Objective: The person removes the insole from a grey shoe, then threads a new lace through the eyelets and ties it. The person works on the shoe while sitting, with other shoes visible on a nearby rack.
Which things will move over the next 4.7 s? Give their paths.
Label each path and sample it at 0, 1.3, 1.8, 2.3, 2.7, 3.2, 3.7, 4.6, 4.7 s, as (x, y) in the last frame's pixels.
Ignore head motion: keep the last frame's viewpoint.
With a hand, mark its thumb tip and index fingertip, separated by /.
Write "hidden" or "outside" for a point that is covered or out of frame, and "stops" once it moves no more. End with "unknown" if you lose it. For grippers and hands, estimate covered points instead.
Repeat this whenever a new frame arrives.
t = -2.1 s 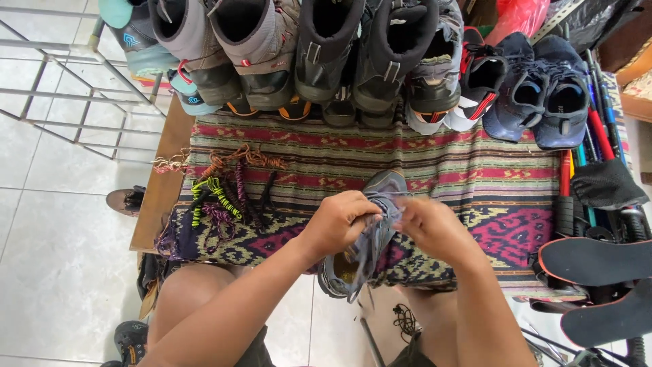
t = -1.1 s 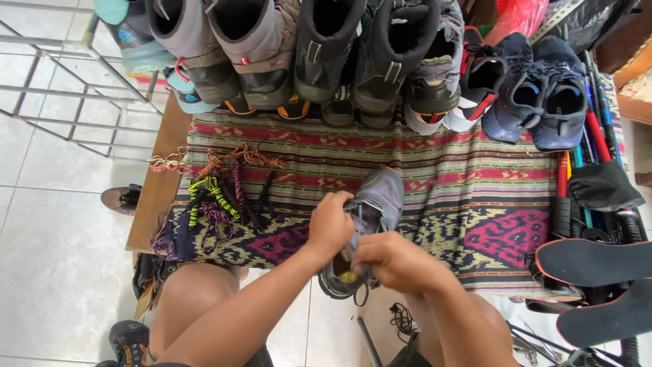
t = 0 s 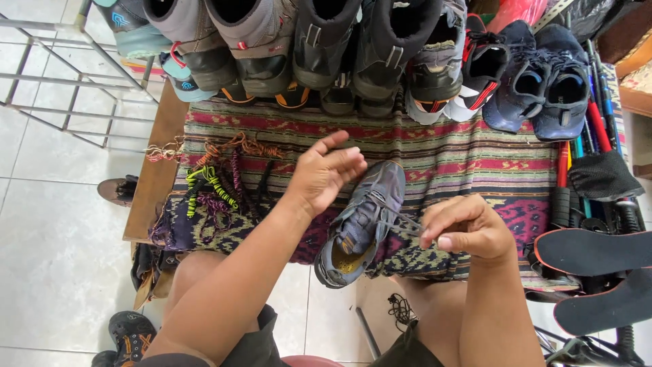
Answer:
grey shoelace: (397, 217) (384, 197) (382, 170) (382, 199) (374, 198) (370, 192) (374, 195) (374, 173) (370, 193)
left hand: (355, 154)/(344, 135) (394, 212)/(402, 200) (349, 158)/(345, 162) (380, 229)/(372, 216) (370, 221)/(370, 216) (372, 221)/(375, 216) (375, 210)/(377, 189) (386, 186)/(388, 199) (365, 159)/(368, 166)
right hand: (437, 246)/(426, 239) (400, 201)/(397, 186) (486, 183)/(483, 186) (409, 209)/(401, 202) (389, 211)/(384, 209) (382, 216)/(382, 208) (389, 220)/(382, 214) (401, 176)/(394, 170) (385, 208)/(378, 195)

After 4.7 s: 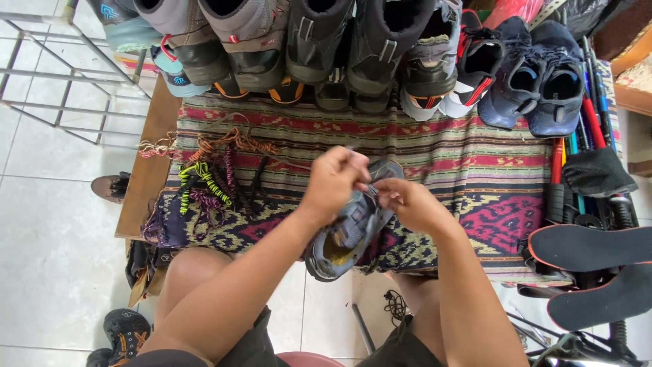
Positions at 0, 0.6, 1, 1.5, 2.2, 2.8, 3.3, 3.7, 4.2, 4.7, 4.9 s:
grey shoelace: (368, 189) (335, 183) (353, 183) (353, 199) (377, 172) (377, 173) (372, 182) (368, 183) (365, 192) (361, 189) (361, 188)
left hand: (362, 154)/(365, 161) (301, 152)/(287, 133) (332, 200)/(347, 183) (348, 211)/(343, 203) (357, 164)/(349, 165) (364, 167)/(357, 171) (366, 177)/(360, 180) (371, 184)/(366, 188) (354, 202)/(356, 191) (352, 200)/(354, 192) (352, 197)/(355, 191)
right hand: (382, 203)/(375, 190) (373, 192)/(373, 190) (358, 183)/(363, 179) (358, 196)/(358, 181) (433, 178)/(430, 168) (416, 174)/(412, 172) (387, 183)/(385, 183) (372, 186)/(370, 180) (375, 189)/(371, 190) (379, 194)/(372, 193) (375, 189)/(370, 196)

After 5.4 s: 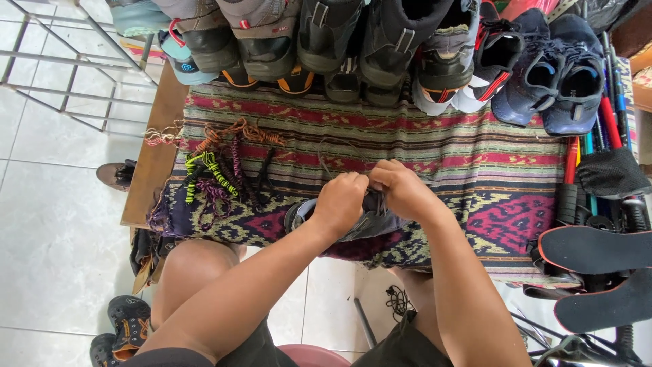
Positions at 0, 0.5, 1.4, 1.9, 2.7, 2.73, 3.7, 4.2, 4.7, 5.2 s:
grey shoe: (354, 213) (355, 211) (351, 207) (357, 200) (350, 198) stops
grey shoelace: (372, 188) (367, 184) (370, 176) (378, 174) (361, 210) (360, 210) (382, 151) (373, 179) (366, 179) (367, 181)
left hand: (356, 189)/(360, 187) (363, 186)/(362, 185) (355, 177)/(360, 170) (353, 172)/(361, 165) (362, 173)/(341, 163) (359, 173)/(340, 161) (352, 130)/(348, 142) (359, 203)/(364, 165) stops
right hand: (388, 181)/(374, 189) (375, 178)/(372, 185) (369, 174)/(378, 182) (418, 166)/(425, 163) (387, 262)/(390, 258) (389, 258)/(392, 256) (483, 179)/(484, 187) (391, 190)/(387, 178) (380, 187)/(377, 184) (377, 189)/(378, 188)

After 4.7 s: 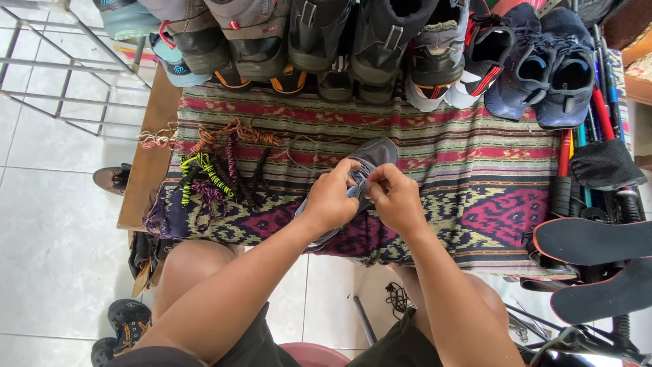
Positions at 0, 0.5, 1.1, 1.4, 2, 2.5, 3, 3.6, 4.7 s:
grey shoe: (346, 194) (346, 195) (342, 194) (339, 193) (337, 190) (338, 193) (338, 193) (339, 198) (334, 200)
grey shoelace: (360, 177) (361, 179) (359, 173) (354, 174) (350, 172) (353, 175) (356, 181) (322, 164) (318, 177)
left hand: (352, 201)/(357, 167) (351, 200)/(358, 168) (344, 198)/(354, 177) (343, 200)/(354, 182) (340, 201)/(356, 186) (352, 204)/(361, 195) (351, 190)/(352, 195) (253, 104)/(258, 109) (265, 138)/(263, 141)
right hand: (373, 184)/(371, 181) (371, 187)/(372, 185) (363, 187)/(365, 197) (357, 188)/(359, 200) (357, 188)/(360, 200) (352, 203)/(354, 199) (358, 199)/(359, 193) (361, 210)/(360, 198) (356, 202)/(365, 207)

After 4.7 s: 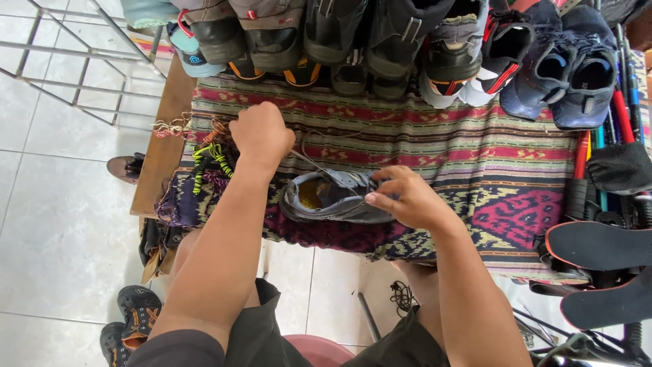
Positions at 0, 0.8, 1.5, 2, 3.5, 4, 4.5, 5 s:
grey shoe: (344, 196) (352, 199) (352, 199) (348, 198) (349, 198) (350, 199) (354, 194) (364, 187)
grey shoelace: (328, 172) (369, 180) (374, 180) (369, 173) (363, 177) (365, 176) (362, 169) (363, 163)
left hand: (277, 132)/(275, 135) (382, 165)/(383, 166) (376, 162)/(372, 173) (372, 169)/(368, 175) (348, 185)/(354, 174) (347, 175)/(359, 172) (357, 168)/(358, 168) (356, 171)/(362, 163)
right hand: (366, 199)/(375, 204) (384, 167)/(384, 155) (381, 172)/(377, 168) (373, 173)/(369, 160) (370, 174)/(371, 177) (374, 174)/(369, 180) (358, 175)/(369, 178) (366, 170)/(367, 174)

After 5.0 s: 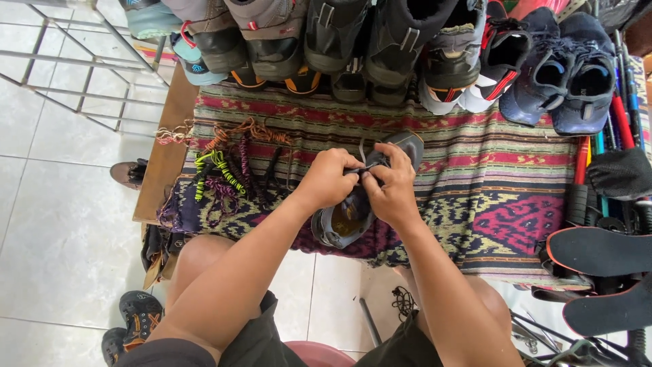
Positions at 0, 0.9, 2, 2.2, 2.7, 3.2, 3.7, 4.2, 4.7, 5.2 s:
grey shoe: (365, 191) (357, 181) (353, 180) (353, 180) (353, 180) (359, 177) (356, 192) stops
grey shoelace: (363, 167) (365, 160) (366, 156) (371, 158) (386, 152) (375, 159) (376, 180) (368, 179) stops
left hand: (356, 175)/(362, 167) (344, 161)/(358, 147) (327, 101)/(327, 80) (349, 146)/(347, 133) (352, 144)/(352, 143) (349, 169)/(345, 143) (361, 161)/(367, 150) (346, 180)/(348, 145) (348, 184)/(351, 146) (351, 179)/(343, 140)
right hand: (366, 174)/(368, 178) (372, 175)/(373, 166) (436, 170)/(430, 165) (413, 175)/(406, 171) (467, 174)/(466, 176) (404, 173)/(408, 177) (390, 179)/(388, 175) (378, 178)/(375, 181) (382, 174)/(379, 179) (377, 176)/(374, 175)

